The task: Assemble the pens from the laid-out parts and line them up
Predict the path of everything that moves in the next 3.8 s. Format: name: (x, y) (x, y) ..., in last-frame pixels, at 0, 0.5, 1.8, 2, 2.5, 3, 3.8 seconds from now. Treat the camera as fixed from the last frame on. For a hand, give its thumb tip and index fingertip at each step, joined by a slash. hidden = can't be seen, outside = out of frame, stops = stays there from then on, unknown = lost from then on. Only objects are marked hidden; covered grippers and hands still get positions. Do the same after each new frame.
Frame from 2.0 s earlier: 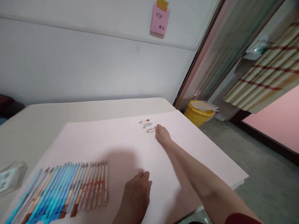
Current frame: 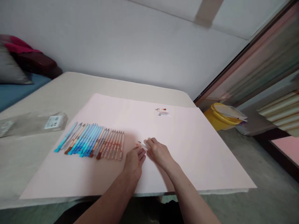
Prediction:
white pen refill with dark tip: (143, 144) (145, 144) (147, 141) (147, 140) (144, 144) (149, 139) (149, 145)
left hand: (141, 147)/(142, 146) (146, 154)/(144, 151) (150, 155)/(148, 152) (149, 153)/(147, 149) (145, 144)/(145, 144) (138, 138)/(139, 140) (135, 136)/(135, 137)
right hand: (150, 148)/(146, 143) (152, 148)/(150, 146) (152, 145)/(152, 144) (154, 145)/(153, 144) (149, 150)/(149, 148) (157, 145)/(154, 145) (158, 148)/(155, 151)

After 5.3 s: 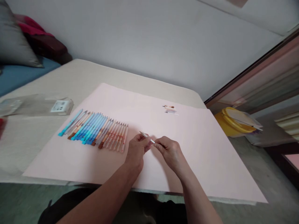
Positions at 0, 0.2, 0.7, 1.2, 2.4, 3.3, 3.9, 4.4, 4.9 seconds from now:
white pen refill with dark tip: (149, 139) (149, 139) (136, 128) (134, 127) (137, 129) hidden hidden hidden hidden
left hand: (152, 136)/(149, 137) (151, 136)/(148, 137) (136, 125)/(134, 126) (132, 124)/(131, 125) (140, 127)/(139, 129) (141, 128)/(142, 128) (139, 127)/(137, 128) (139, 126)/(136, 127) (138, 126)/(135, 124)
right hand: (157, 143)/(154, 146) (156, 143)/(155, 146) (159, 140)/(157, 142) (150, 140)/(149, 141) (155, 141)/(152, 141) (152, 141)/(147, 141) (147, 143)/(143, 141) stops

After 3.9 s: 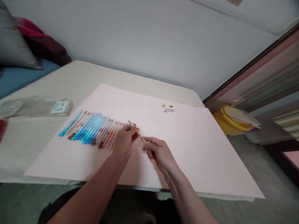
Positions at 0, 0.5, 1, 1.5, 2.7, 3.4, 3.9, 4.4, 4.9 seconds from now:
left hand: (138, 126)/(136, 127) (138, 125)/(135, 126) (137, 125)/(134, 123) (134, 125)/(130, 119) (135, 126)/(132, 122) (137, 125)/(133, 125) (137, 125)/(132, 124) (137, 125)/(132, 123) (137, 126)/(134, 124)

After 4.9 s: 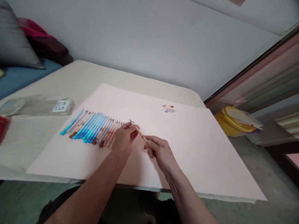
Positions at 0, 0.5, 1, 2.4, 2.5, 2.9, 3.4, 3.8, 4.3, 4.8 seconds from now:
translucent pen barrel with orange band: (143, 136) (144, 136) (144, 137) (145, 140) (145, 140) (147, 150) (135, 144) (128, 139) stops
left hand: (137, 126)/(135, 124) (134, 124)/(133, 124) (137, 124)/(136, 125) (141, 127)/(139, 126) (142, 127)/(139, 127) (145, 132)/(143, 125) (168, 159)/(170, 160) (169, 160)/(170, 160) stops
right hand: (147, 140)/(144, 139) (152, 145)/(149, 137) (150, 145)/(148, 138) (151, 145)/(148, 139) (151, 144)/(148, 139) (145, 145)/(142, 142) unknown

